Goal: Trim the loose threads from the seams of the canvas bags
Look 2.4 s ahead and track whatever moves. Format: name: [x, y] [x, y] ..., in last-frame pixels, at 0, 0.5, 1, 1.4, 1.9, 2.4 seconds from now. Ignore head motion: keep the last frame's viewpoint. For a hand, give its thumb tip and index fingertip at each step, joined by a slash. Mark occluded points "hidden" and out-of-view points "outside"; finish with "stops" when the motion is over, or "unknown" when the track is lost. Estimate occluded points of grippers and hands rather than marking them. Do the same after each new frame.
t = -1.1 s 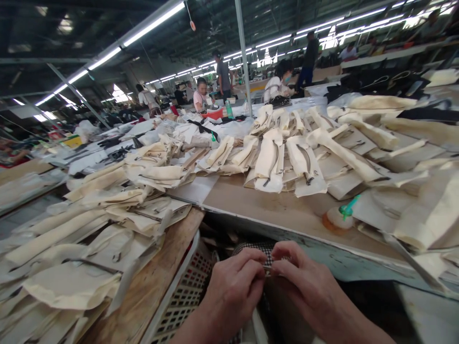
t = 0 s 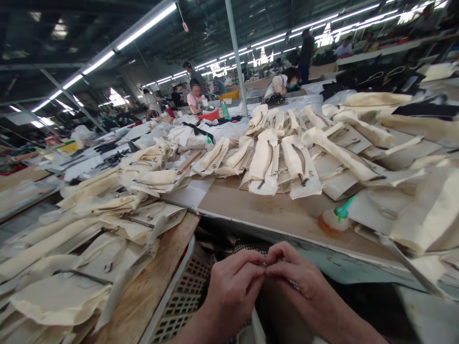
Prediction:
cream canvas bag: [273, 313] [267, 307] [271, 303] [271, 298] [263, 297] [264, 296]
left hand: [261, 272]/[268, 277] [254, 271]/[261, 283] [260, 268]/[266, 276] [259, 264]/[265, 270] [252, 268]/[249, 262] [248, 268]/[253, 270]
right hand: [276, 276]/[263, 283] [272, 274]/[257, 278] [273, 272]/[263, 267] [271, 270]/[258, 265] [267, 268]/[261, 273] [267, 266]/[261, 273]

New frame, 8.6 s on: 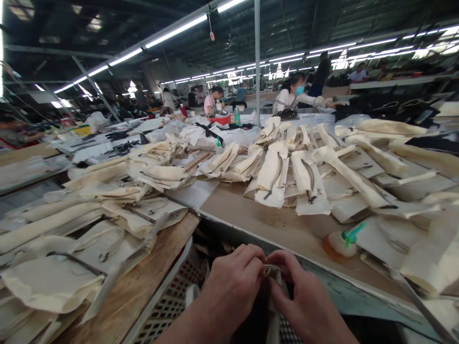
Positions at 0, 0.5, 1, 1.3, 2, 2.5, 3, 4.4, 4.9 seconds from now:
cream canvas bag: [264, 308] [267, 314] [268, 312] [268, 310] [259, 307] [260, 308] [264, 307] [256, 299] [258, 297]
left hand: [259, 273]/[265, 279] [259, 278]/[266, 285] [260, 279]/[267, 286] [256, 278]/[264, 281] [259, 279]/[262, 281] [266, 279]/[261, 284] [265, 277]/[262, 287] [257, 271]/[262, 271] [264, 268]/[266, 271]
right hand: [274, 279]/[267, 267] [279, 281]/[267, 280] [278, 279]/[269, 279] [277, 275]/[271, 280] [270, 276]/[264, 278] [269, 271]/[271, 278] [275, 286]/[272, 265] [270, 273]/[269, 276] [272, 274]/[269, 275]

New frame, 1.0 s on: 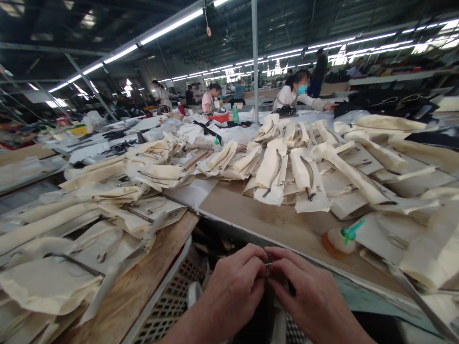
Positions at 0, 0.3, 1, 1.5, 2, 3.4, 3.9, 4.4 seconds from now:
cream canvas bag: [267, 311] [267, 309] [258, 305] [259, 307] [263, 306] [255, 297] [257, 296] [259, 296]
left hand: [259, 278]/[266, 285] [255, 277]/[263, 280] [258, 277]/[261, 279] [265, 277]/[260, 282] [264, 276]/[260, 286] [255, 270]/[261, 269] [263, 266]/[265, 269] [257, 264]/[263, 268]
right hand: [277, 277]/[268, 277] [276, 273]/[270, 279] [269, 274]/[263, 277] [268, 270]/[270, 276] [274, 284]/[272, 263] [269, 271]/[269, 274] stops

